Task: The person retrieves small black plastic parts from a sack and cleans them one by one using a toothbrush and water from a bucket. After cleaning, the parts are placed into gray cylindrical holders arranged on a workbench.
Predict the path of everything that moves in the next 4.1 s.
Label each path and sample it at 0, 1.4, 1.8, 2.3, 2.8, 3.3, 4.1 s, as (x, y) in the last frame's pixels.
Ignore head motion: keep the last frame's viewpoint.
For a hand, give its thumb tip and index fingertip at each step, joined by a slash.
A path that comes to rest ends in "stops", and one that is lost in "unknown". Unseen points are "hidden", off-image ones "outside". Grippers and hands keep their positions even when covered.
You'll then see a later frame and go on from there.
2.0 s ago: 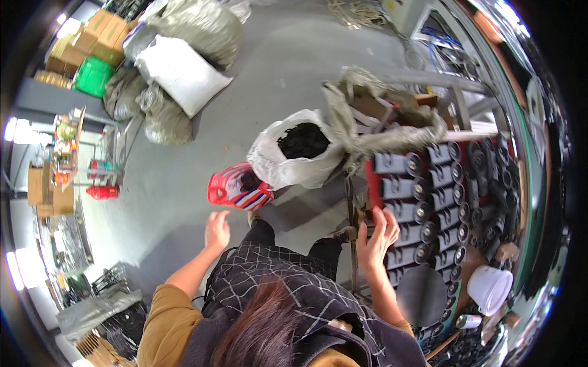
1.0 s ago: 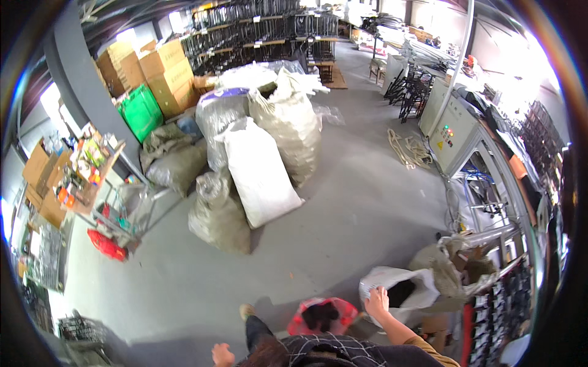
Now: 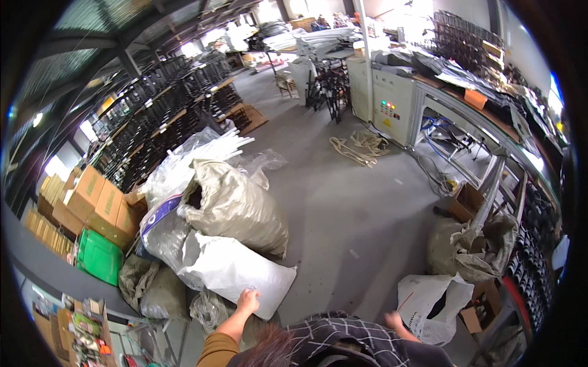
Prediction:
gray cylindrical plastic holder: (443, 212) (443, 212) (443, 212) (440, 213) (460, 174) (514, 175) hidden
left hand: (254, 300)/(258, 296) (381, 159)/(376, 163) (405, 184)/(400, 184) (415, 188)/(416, 185) (409, 188)/(409, 186) (420, 160)/(419, 158) (446, 180)/(449, 183)
right hand: (381, 316)/(387, 316) (439, 219)/(437, 222) (433, 221)/(433, 225) (437, 221)/(438, 218) (457, 187)/(453, 186) (510, 184)/(509, 189) (305, 215)/(304, 214)

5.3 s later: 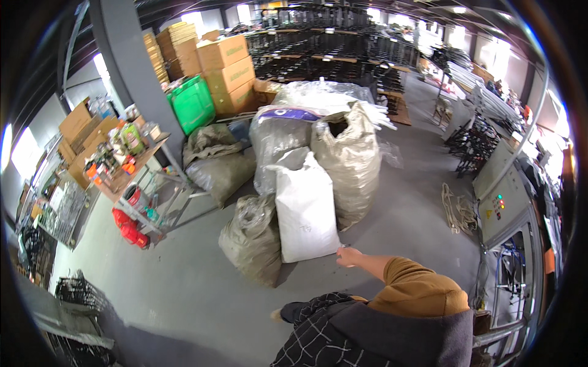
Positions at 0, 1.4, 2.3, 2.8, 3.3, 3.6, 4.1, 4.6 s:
left hand: (248, 337)/(245, 338) outside outside unknown

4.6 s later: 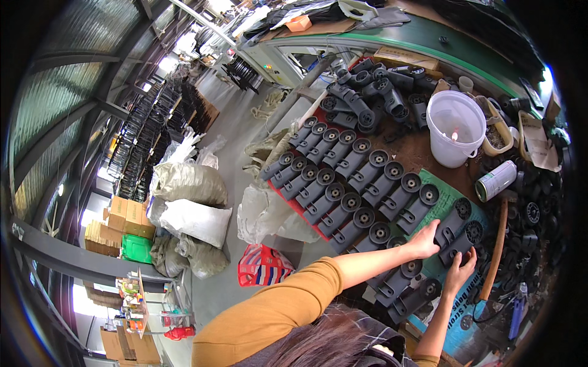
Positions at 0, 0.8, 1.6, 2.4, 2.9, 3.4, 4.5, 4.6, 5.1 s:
gray cylindrical plastic holder: (417, 208) (435, 203) (431, 211) stops
gray cylindrical plastic holder: (400, 196) (400, 196) (399, 196) (414, 195) stops
gray cylindrical plastic holder: (382, 183) (382, 183) (382, 183) (387, 177) (395, 183) stops
left hand: (435, 243)/(437, 216) (430, 219)/(431, 194) (428, 228)/(420, 200) (388, 195)/(387, 175) (367, 184)/(365, 164) (353, 172)/(348, 157) (321, 154)/(318, 144) (317, 152)/(317, 145) (312, 150)/(308, 136)
right hand: (461, 253)/(472, 248) (460, 250)/(472, 240) (462, 256)/(470, 246) (461, 258)/(469, 248) (462, 258)/(470, 249) (463, 259)/(470, 251) (466, 265)/(475, 256) (467, 265)/(476, 257) (472, 268)/(480, 260)

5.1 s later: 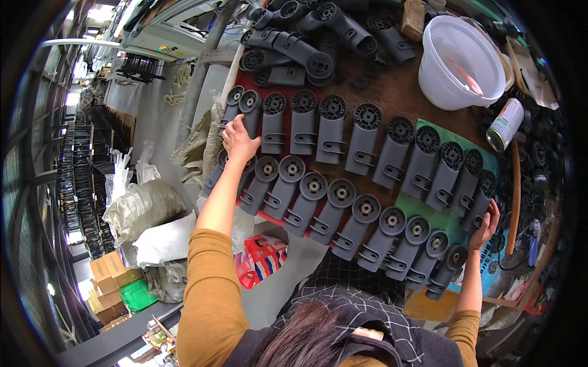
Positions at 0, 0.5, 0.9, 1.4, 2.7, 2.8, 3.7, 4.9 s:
gray cylindrical plastic holder: (238, 177) (238, 177) (238, 177) (249, 171) (239, 178) stops
left hand: (252, 130)/(240, 115) (233, 131)/(224, 117) (224, 120)/(225, 120) (235, 183)/(226, 165) (281, 208)/(282, 177) (282, 210)/(282, 177) (287, 225)/(281, 178) (281, 219)/(291, 187)
right hand: (487, 213)/(492, 201) (487, 216)/(492, 203) (494, 212)/(500, 206) (239, 200)/(235, 180) (285, 211)/(290, 196) (288, 211)/(292, 198) (305, 222)/(304, 203) (279, 222)/(278, 210)

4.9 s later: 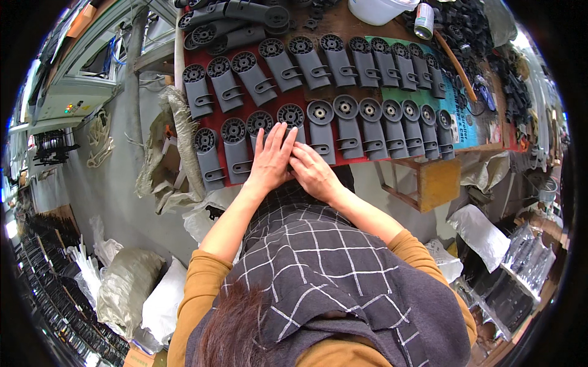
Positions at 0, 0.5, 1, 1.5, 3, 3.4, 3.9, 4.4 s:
left hand: (293, 173)/(294, 130) (319, 170)/(317, 122) (343, 163)/(352, 119) (367, 160)/(377, 118) (410, 157)/(428, 123) (405, 133)/(405, 97) (283, 151)/(251, 143) (252, 247)/(247, 251)
right hand: (298, 172)/(293, 158) (331, 156)/(329, 133) (355, 152)/(361, 131) (381, 150)/(388, 130) (434, 145)/(440, 132) (437, 95)/(442, 87) (413, 66)/(418, 54) (259, 202)/(247, 199)

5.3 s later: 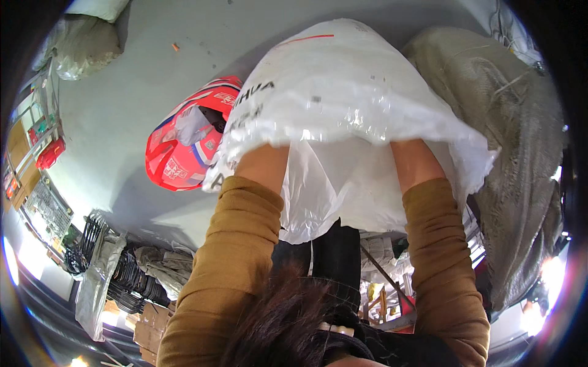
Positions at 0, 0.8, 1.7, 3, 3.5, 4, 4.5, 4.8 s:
handful of small black plastic parts: hidden (323, 131) (340, 158) (486, 294) (483, 305) stops
left hand: (300, 64)/(296, 66) (299, 61)/(299, 63) (323, 130)/(311, 120) (488, 305)/(493, 293) (490, 302)/(495, 297) (480, 296)/(483, 291) (473, 291)/(480, 293) (470, 283)/(477, 284)
right hand: (374, 65)/(370, 71) (353, 76)/(347, 80) (357, 151)/(361, 129) (487, 296)/(484, 285) (462, 312)/(463, 306) (468, 302)/(473, 302) (468, 298)/(474, 296) (464, 294)/(470, 293)

